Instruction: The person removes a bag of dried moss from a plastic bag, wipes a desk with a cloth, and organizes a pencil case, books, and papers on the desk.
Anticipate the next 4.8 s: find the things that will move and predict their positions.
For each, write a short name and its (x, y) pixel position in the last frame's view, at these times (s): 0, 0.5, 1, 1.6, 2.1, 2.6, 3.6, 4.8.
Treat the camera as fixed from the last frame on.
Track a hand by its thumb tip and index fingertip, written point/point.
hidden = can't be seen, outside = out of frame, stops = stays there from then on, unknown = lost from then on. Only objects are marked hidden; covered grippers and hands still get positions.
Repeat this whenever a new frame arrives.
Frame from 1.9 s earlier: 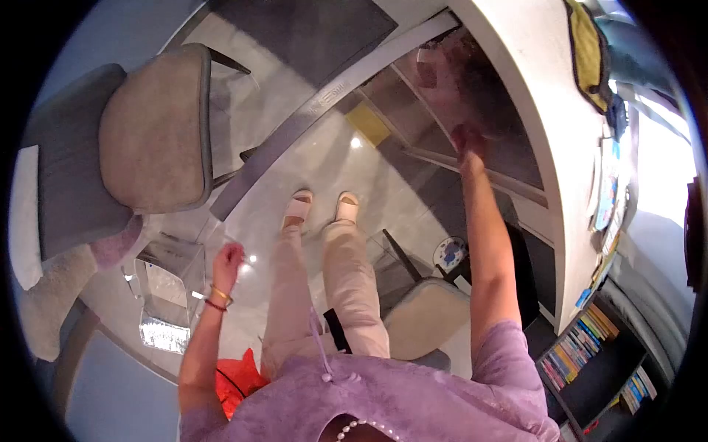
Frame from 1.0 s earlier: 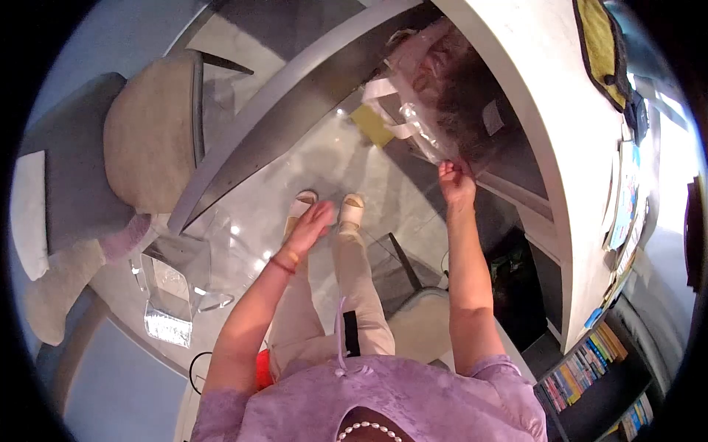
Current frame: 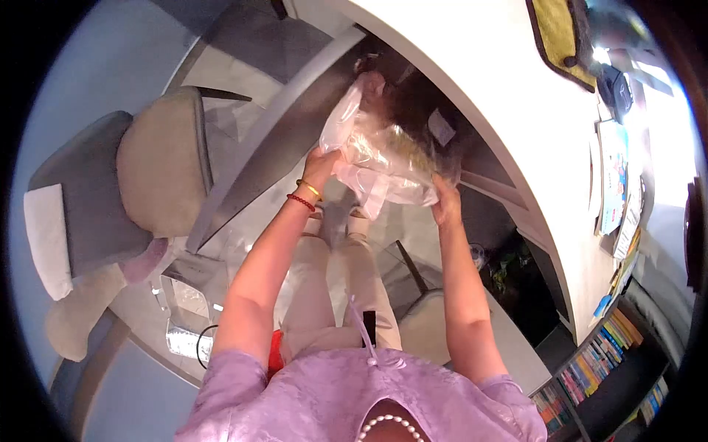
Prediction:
pink plastic shopping bag: (363, 149) (340, 203) (337, 230) (299, 320) (272, 361) (355, 297) (393, 320) (350, 255)
clear zip bag of dried moss: (407, 133) (401, 171) (388, 208) (385, 262) (377, 295) (464, 172) (600, 250) (592, 200)
left hand: (340, 149)/(344, 150) (331, 191)/(334, 179) (322, 206)/(330, 199) (283, 260)/(304, 251) (233, 297)/(264, 272) (301, 230)/(334, 196) (292, 283)/(363, 246) (212, 293)/(254, 260)
right hand: (435, 177)/(433, 171) (413, 238)/(417, 218) (411, 262)/(411, 249) (450, 351)/(447, 332) (465, 365)/(457, 340) (532, 285)/(538, 250) (546, 369)/(599, 354) (605, 285)/(615, 251)

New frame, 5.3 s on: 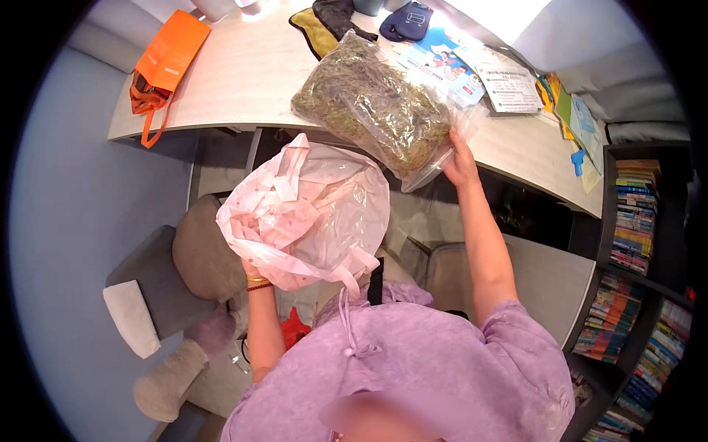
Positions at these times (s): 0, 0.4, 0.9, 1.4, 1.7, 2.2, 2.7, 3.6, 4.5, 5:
pink plastic shopping bag: hidden hidden hidden hidden (306, 216) (287, 227) (251, 318) (168, 286) (179, 229) (132, 241)
clear zip bag of dried moss: (378, 108) (381, 109) (379, 109) (376, 104) (435, 86) (389, 163) (287, 338) (212, 290) (167, 204) (150, 201)
right hand: (451, 131)/(441, 119) (453, 149)/(451, 156) (445, 152)/(442, 156) (440, 138)/(433, 132) (505, 90)/(498, 82) (485, 142)/(481, 136) (301, 337)/(313, 337) (220, 278)/(222, 278) (167, 189)/(167, 191) (146, 175)/(147, 178)

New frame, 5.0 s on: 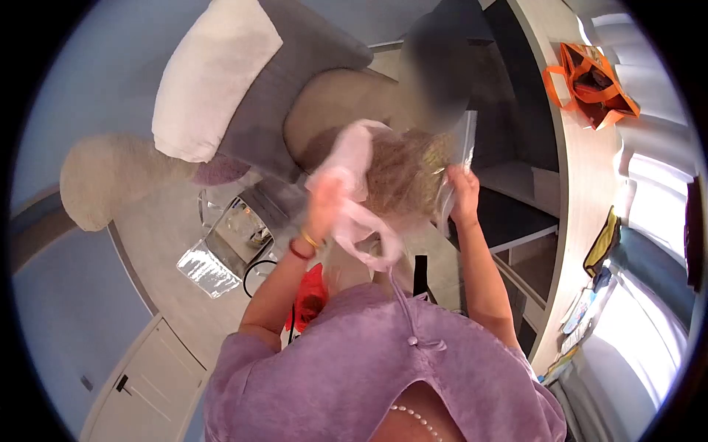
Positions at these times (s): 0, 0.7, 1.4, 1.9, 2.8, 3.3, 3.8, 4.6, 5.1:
pink plastic shopping bag: (348, 182) (335, 118) (333, 138) (305, 130) (327, 112) (361, 139) (356, 163) (359, 281) (343, 322)
clear zip bag of dried moss: (409, 171) (389, 175) (445, 116) (368, 142) (326, 82) (336, 88) (333, 123) (368, 119) (377, 158)
left hand: (344, 190)/(349, 181) (327, 178)/(336, 166) (299, 197)/(304, 191) (276, 169)/(279, 165) (267, 138)/(266, 136) (342, 110)/(321, 92) (302, 133)/(293, 128) (266, 58)/(293, 61) (282, 74)/(313, 92)
right hand: (452, 171)/(450, 176) (416, 170)/(411, 169) (472, 121)/(467, 123) (411, 137)/(406, 136) (388, 103)/(401, 107) (364, 88)/(360, 90) (395, 143)/(391, 133) (472, 332)/(463, 318) (461, 370)/(447, 356)

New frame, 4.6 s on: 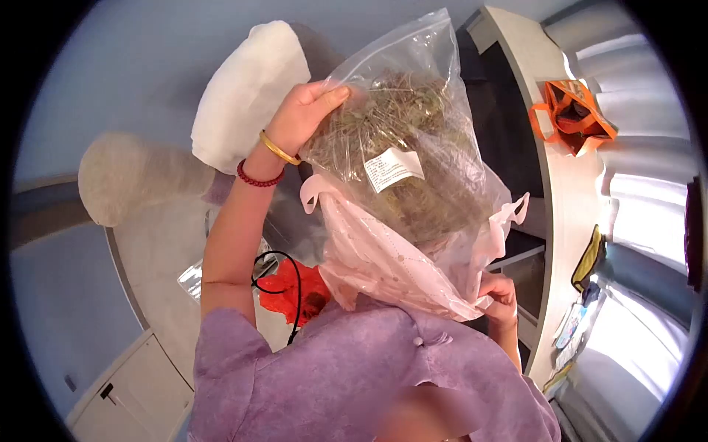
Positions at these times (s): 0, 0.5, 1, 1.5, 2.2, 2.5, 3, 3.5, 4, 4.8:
pink plastic shopping bag: (398, 260) (380, 274) (381, 279) (378, 285) (374, 276) (370, 267) (341, 213) (361, 152) (366, 183) (356, 168)
clear zip bag of dried moss: (398, 149) (405, 172) (389, 174) (370, 174) (351, 173) (339, 166) (336, 166) (333, 162) (335, 165) (317, 141)
left hand: (344, 92)/(357, 98) (370, 107)/(381, 122) (332, 112)/(350, 122) (308, 116)/(322, 123) (280, 129)/(300, 127) (273, 135)/(292, 135) (319, 152)/(318, 160) (302, 156)/(304, 151) (297, 140)/(294, 142) (351, 195)/(356, 183)
right hand: (481, 310)/(472, 299) (475, 346)/(463, 332) (469, 346)/(463, 345) (471, 349)/(470, 341) (498, 228)/(493, 213) (459, 195)/(459, 181) (434, 196)/(453, 183) (466, 187)/(465, 185) (489, 197)/(487, 190) (496, 298)/(491, 296)

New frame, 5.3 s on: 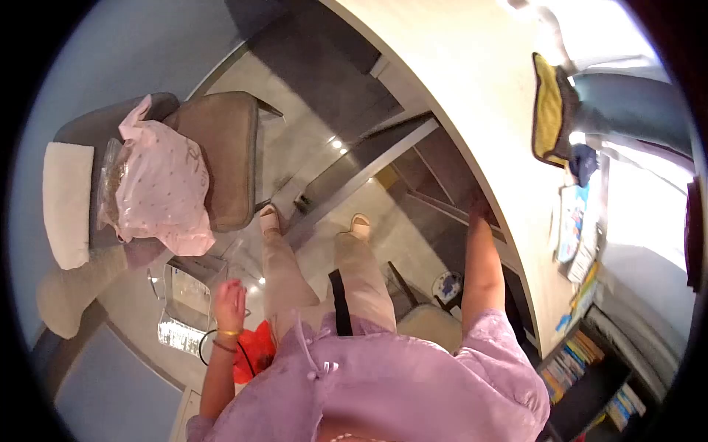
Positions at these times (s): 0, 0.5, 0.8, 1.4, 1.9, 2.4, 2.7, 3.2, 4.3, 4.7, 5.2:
pink plastic shopping bag: (160, 182) (160, 182) (160, 182) (160, 182) (160, 182) (160, 182) (160, 182) (160, 182) (179, 189) (172, 190) (202, 175)
clear zip bag of dried moss: hidden hidden hidden (395, 215) (412, 231) (416, 242) (404, 232) (393, 196) (53, 207) (120, 212) (128, 212)
left hand: (245, 292)/(242, 291) (293, 296)/(293, 295) (311, 295)/(309, 295) (384, 228)/(391, 230) (399, 275)/(403, 267) (385, 292)/(399, 278) (374, 313)/(388, 293) (284, 337)/(294, 314) (135, 243)/(134, 233) (139, 263)/(139, 255) (125, 259)/(130, 256)
right hand: (485, 185)/(481, 183) (471, 165)/(468, 165) (460, 165)/(456, 166) (395, 276)/(396, 281) (433, 316)/(424, 298) (450, 328)/(447, 298) (445, 339)/(442, 299) (447, 309)/(443, 277) unknown

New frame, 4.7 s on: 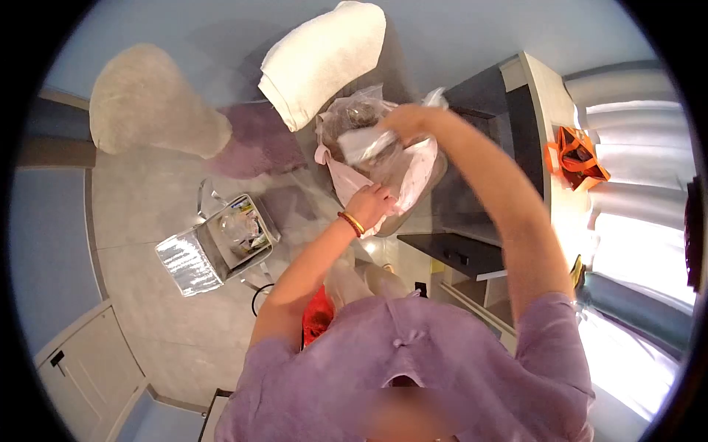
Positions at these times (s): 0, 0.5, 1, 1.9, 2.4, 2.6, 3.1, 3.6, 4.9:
pink plastic shopping bag: (382, 166) (375, 169) (371, 185) (380, 153) (374, 148) stops
clear zip bag of dried moss: (354, 113) (354, 113) (358, 143) (399, 121) hidden hidden hidden hidden hidden
clear zip bag of dried moss: (387, 149) (368, 149) (380, 173) (427, 144) hidden hidden hidden hidden hidden
yellow and gray cloth: (577, 274) (577, 274) (577, 274) (577, 274) (577, 274) (577, 274) (575, 288) (506, 321) (500, 296)
dark gray cabinet door: (459, 254) (459, 254) (459, 254) (459, 254) (477, 259) (483, 262) stops
left hand: (385, 207)/(390, 201) (307, 169)/(307, 170) (321, 176)/(319, 183) (323, 133)/(318, 126) (421, 213)/(427, 204) (459, 270)/(466, 265) (482, 331)/(487, 328) (509, 316)/(503, 318) (494, 304)/(501, 290)
right hand: (406, 143)/(379, 137) (414, 121)/(420, 112) (423, 145)/(426, 145) (506, 112)/(506, 105) (533, 276)/(530, 272) (546, 306)/(545, 305) (567, 294)/(574, 301) (512, 337)/(506, 337) (495, 330)/(496, 334)

